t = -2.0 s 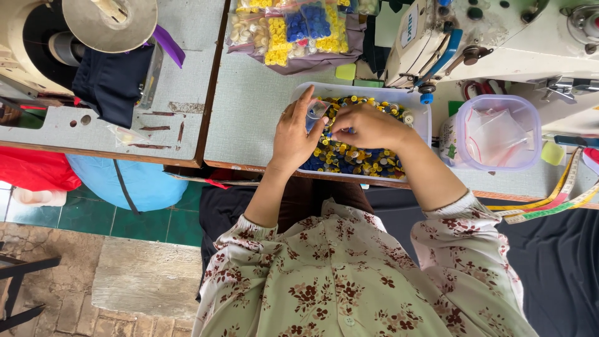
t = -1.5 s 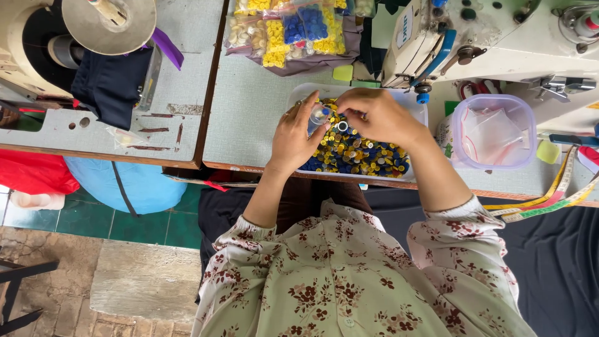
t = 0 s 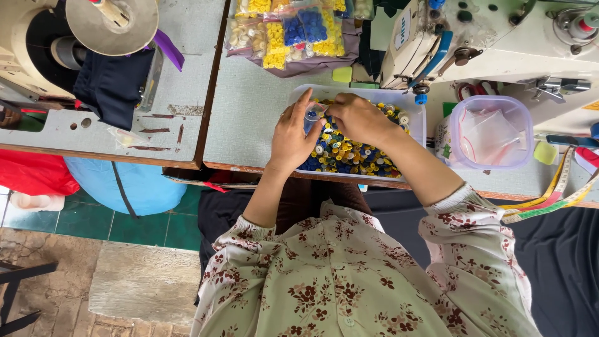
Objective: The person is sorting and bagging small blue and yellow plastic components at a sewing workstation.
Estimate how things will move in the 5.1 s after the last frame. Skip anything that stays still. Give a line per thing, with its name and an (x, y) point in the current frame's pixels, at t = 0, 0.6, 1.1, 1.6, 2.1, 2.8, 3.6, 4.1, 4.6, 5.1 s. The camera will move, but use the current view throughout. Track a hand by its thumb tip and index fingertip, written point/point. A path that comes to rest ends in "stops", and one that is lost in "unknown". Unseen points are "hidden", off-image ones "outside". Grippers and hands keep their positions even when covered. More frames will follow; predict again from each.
blue plastic snap button: hidden hidden hidden hidden hidden hidden (354, 124) (323, 107) hidden hidden
right hand: (335, 117)/(333, 120) (341, 112)/(335, 112) (327, 112)/(317, 109) (350, 128)/(348, 129) (348, 122)/(346, 121) (325, 107)/(317, 103) (355, 128)/(354, 125) (326, 108)/(322, 103) (351, 115)/(344, 118) (360, 133)/(358, 134)

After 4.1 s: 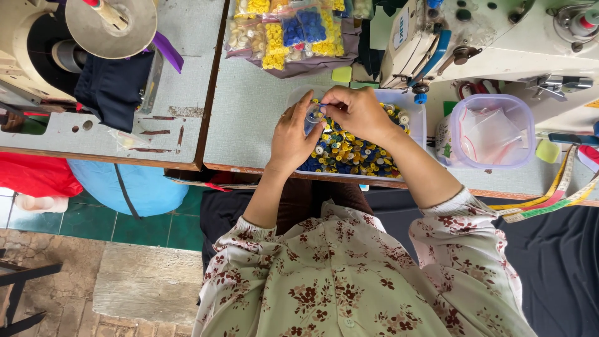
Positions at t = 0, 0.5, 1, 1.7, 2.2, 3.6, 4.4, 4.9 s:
right hand: (325, 108)/(322, 103) (351, 115)/(344, 118) (361, 132)/(359, 133) (357, 129)/(355, 121) (323, 108)/(316, 105) (340, 132)/(334, 128) (353, 109)/(346, 109) (352, 114)/(350, 113)

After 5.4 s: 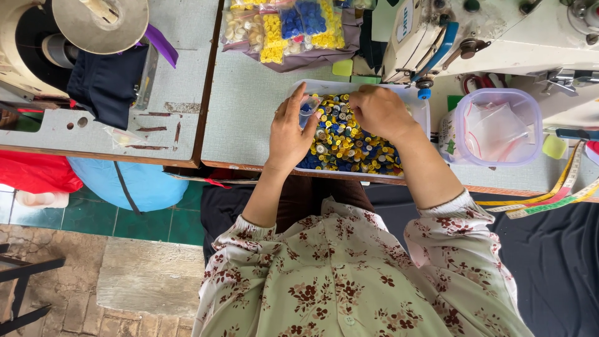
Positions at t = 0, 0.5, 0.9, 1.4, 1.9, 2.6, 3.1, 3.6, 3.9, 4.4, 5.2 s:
blue plastic snap button: hidden hidden hidden (339, 121) (337, 100) (326, 108) hidden hidden hidden hidden hidden
right hand: (358, 109)/(354, 112) (345, 125)/(343, 122) (344, 122)/(344, 121) (342, 126)/(341, 122) (338, 106)/(341, 102) (336, 106)/(327, 105) (334, 126)/(335, 126) (339, 100)/(332, 98) (336, 138)/(333, 135) (373, 158)/(358, 133) (359, 107)/(350, 104)

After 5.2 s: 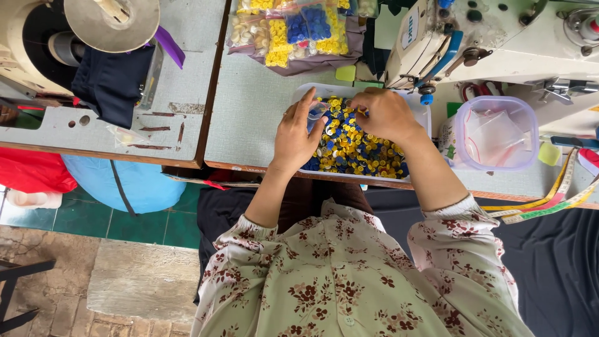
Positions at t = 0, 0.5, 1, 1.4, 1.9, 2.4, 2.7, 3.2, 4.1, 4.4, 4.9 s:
blue plastic snap button: hidden hidden hidden hidden hidden hidden hidden (337, 127) (327, 108) (324, 107) (333, 99)
right hand: (361, 111)/(353, 108) (361, 114)/(356, 109) (369, 114)/(362, 109) (356, 117)/(349, 119) (356, 110)/(349, 112) (333, 108)/(323, 109) (336, 111)/(329, 112) (341, 127)/(335, 125) (330, 104)/(325, 102) (325, 106)/(321, 103) (341, 97)/(324, 102)

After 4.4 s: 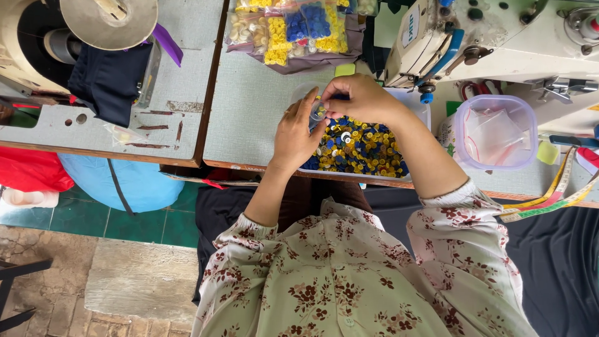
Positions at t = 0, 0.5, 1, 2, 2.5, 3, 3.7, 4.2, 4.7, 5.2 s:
blue plastic snap button: (325, 106) (334, 98) (326, 108) hidden hidden hidden hidden hidden hidden hidden
blue plastic snap button: hidden hidden hidden hidden hidden hidden hidden hidden (340, 113) (321, 124)
right hand: (326, 105)/(322, 102) (343, 96)/(325, 101) (337, 99)/(327, 106) (361, 108)/(354, 109) (353, 119)/(351, 119) (344, 122)/(343, 123) (327, 115)/(318, 113) (342, 125)/(336, 127) (343, 114)/(341, 111) (330, 119)/(321, 120)

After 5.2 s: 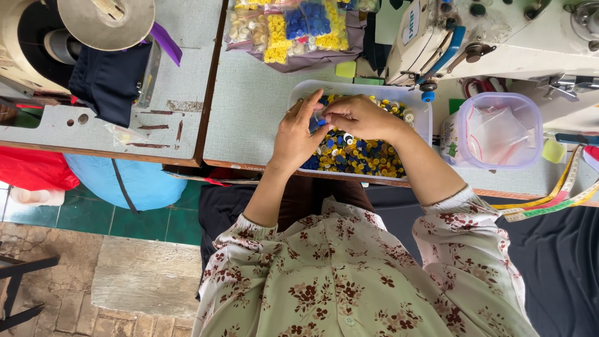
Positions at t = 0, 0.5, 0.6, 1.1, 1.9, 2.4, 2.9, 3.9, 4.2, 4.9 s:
small clear zip bag: (317, 120) (318, 119) (320, 118) (320, 112) (319, 108) stops
blue plastic snap button: hidden hidden hidden hidden (339, 114) (330, 102) hidden hidden hidden hidden
blue plastic snap button: hidden hidden hidden hidden hidden hidden hidden (337, 131) (337, 106) hidden
left hand: (328, 126)/(323, 91) (327, 123)/(322, 91) (334, 125)/(323, 90) (327, 121)/(323, 94) (324, 115)/(316, 87) stops
right hand: (330, 117)/(321, 118) (324, 117)/(324, 119) (329, 114)/(326, 116) (325, 109)/(322, 115) (342, 114)/(339, 115) (335, 101)/(330, 95) (346, 133)/(338, 136) (340, 130)/(336, 134) (340, 101)/(334, 103) (342, 146)/(337, 151)

